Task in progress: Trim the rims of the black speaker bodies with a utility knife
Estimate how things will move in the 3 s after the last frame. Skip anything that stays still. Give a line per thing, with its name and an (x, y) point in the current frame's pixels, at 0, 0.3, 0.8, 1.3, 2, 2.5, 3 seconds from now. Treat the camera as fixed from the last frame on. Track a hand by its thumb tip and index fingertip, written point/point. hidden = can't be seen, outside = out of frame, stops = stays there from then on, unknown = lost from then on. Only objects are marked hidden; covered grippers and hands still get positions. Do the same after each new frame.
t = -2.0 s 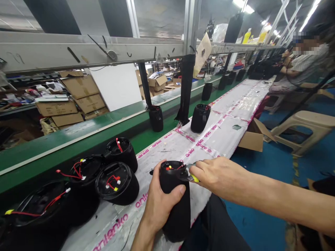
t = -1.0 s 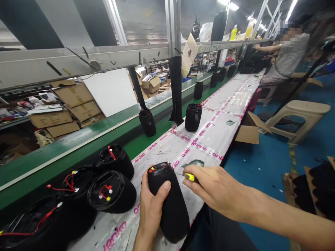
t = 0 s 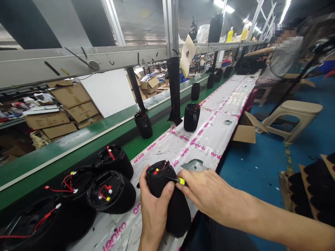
yellow and black utility knife: (182, 181) (182, 182) (179, 180) (180, 184) (190, 171) (189, 190) (179, 186)
black speaker body: (170, 199) (168, 196) (168, 195) (167, 198) (163, 198) (163, 204) (158, 184)
left hand: (169, 180)/(148, 166) (168, 180)/(145, 168) (163, 178)/(145, 168) (159, 179)/(147, 170) (148, 178)/(144, 169) (144, 179)/(148, 167) (164, 181)/(151, 170)
right hand: (182, 188)/(185, 188) (182, 188)/(185, 187) (180, 184)/(183, 186) (180, 188)/(183, 191) (181, 174)/(183, 181) (178, 215)/(176, 186) (167, 204)/(173, 176)

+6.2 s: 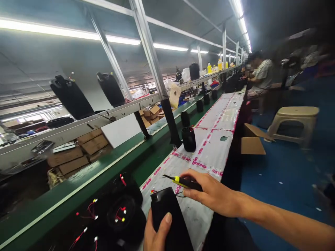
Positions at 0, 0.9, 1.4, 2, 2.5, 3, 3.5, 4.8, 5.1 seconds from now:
yellow and black utility knife: (182, 181) (195, 212) (193, 215) (194, 217) (194, 216) (190, 213) (189, 210) (199, 207) (201, 208)
black speaker body: (171, 222) (176, 235) (175, 237) (177, 238) (177, 238) (178, 235) (178, 234) (170, 222) (182, 232)
left hand: (167, 209)/(161, 200) (181, 222)/(170, 206) (180, 222)/(167, 205) (181, 220)/(168, 206) (183, 220)/(168, 206) (182, 220)/(166, 207) (184, 219)/(166, 206) (179, 214)/(163, 192) (188, 225)/(172, 202)
right hand: (184, 190)/(178, 180) (202, 221)/(198, 217) (198, 222)/(199, 223) (199, 222)/(201, 225) (200, 222)/(201, 224) (203, 222)/(199, 218) (214, 226)/(202, 220) (199, 212)/(201, 216) (202, 213)/(202, 216)

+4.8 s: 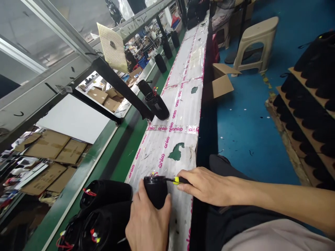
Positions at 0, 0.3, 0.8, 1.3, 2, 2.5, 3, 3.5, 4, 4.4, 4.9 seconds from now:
yellow and black utility knife: (179, 180) (182, 179) (185, 183) (184, 184) (180, 182) (175, 181) (177, 181) (174, 180) stops
black speaker body: (157, 206) (170, 208) (170, 209) (168, 207) (167, 205) (166, 209) (167, 210) (166, 207) (165, 209) (165, 211) (164, 208)
left hand: (164, 194)/(143, 180) (174, 199)/(155, 184) (173, 196)/(153, 183) (173, 195)/(154, 183) (171, 195)/(153, 184) (168, 194)/(151, 180) (168, 194)/(151, 180) (168, 193)/(151, 180) (166, 192)/(150, 180) (164, 191)/(150, 182) (162, 191)/(151, 181)
right hand: (179, 187)/(184, 186) (183, 185)/(184, 184) (188, 189)/(190, 187) (187, 188)/(191, 187) (181, 187)/(185, 184) (177, 186)/(181, 184) (180, 186)/(183, 185) (177, 182)/(180, 179) (174, 184)/(178, 179) stops

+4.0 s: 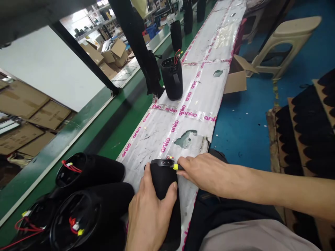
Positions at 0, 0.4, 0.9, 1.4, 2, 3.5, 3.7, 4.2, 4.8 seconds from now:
yellow and black utility knife: (177, 167) (176, 166) (176, 166) (189, 167) (190, 168) (165, 158) (167, 166) (164, 174) (166, 174)
black speaker body: (165, 199) (164, 200) (164, 196) (168, 199) (171, 198) (151, 193) (151, 194) (151, 191) (153, 187)
left hand: (169, 180)/(148, 163) (167, 179)/(148, 165) (165, 178)/(149, 164) (173, 182)/(151, 165) (175, 181)/(153, 165) (141, 185)/(129, 164) (137, 186)/(127, 168) (143, 183)/(129, 171) (155, 179)/(129, 173)
right hand: (178, 172)/(183, 168) (181, 172)/(183, 169) (177, 173)/(182, 168) (191, 174)/(197, 173) (194, 174)/(198, 173) (163, 166)/(165, 168) (166, 173)/(166, 172) (169, 180)/(168, 179) (181, 177)/(176, 180)

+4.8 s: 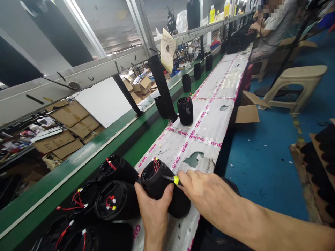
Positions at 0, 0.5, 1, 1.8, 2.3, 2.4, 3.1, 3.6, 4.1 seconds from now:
yellow and black utility knife: (177, 180) (186, 177) (187, 187) (187, 182) (191, 183) (190, 179) (183, 183) stops
black speaker body: (165, 189) (161, 188) (171, 207) (172, 209) stops
left hand: (168, 182)/(148, 175) (161, 178)/(147, 174) (174, 186)/(154, 169) (176, 188)/(156, 169) (174, 186)/(156, 169) (173, 186)/(156, 169) (175, 189)/(157, 170) stops
right hand: (188, 185)/(184, 186) (186, 184)/(187, 185) (192, 189)/(192, 189) (206, 180)/(196, 184) (193, 183)/(194, 183) (192, 184)/(193, 182) (197, 178)/(191, 182) (203, 179)/(191, 181) (193, 180)/(191, 180)

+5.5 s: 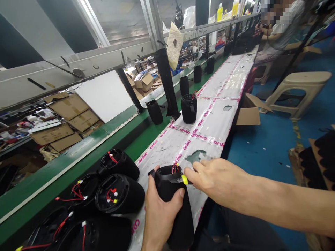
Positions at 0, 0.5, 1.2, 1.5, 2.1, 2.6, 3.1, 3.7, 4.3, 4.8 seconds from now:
yellow and black utility knife: (185, 179) (185, 179) (187, 179) (187, 179) (189, 180) (197, 169) (196, 185) (194, 187) (201, 185) (193, 191)
black speaker body: (174, 206) (174, 207) (172, 207) (172, 207) (174, 207) (171, 204) (176, 207) (177, 202) (181, 193) (168, 187)
left hand: (179, 187)/(159, 167) (179, 187)/(161, 167) (173, 184)/(157, 168) (174, 183)/(156, 167) (176, 183)/(158, 167) (168, 184)/(152, 167) (151, 177)/(162, 168) (152, 177)/(153, 170) (179, 183)/(155, 164) (168, 184)/(160, 172)
right hand: (203, 176)/(194, 179) (190, 183)/(192, 180) (193, 182)/(194, 181) (194, 179)/(195, 181) (198, 181)/(200, 181) (193, 179)/(199, 182) (190, 197)/(194, 193) (188, 211)/(183, 187) (195, 197)/(186, 183) (183, 205)/(182, 180)

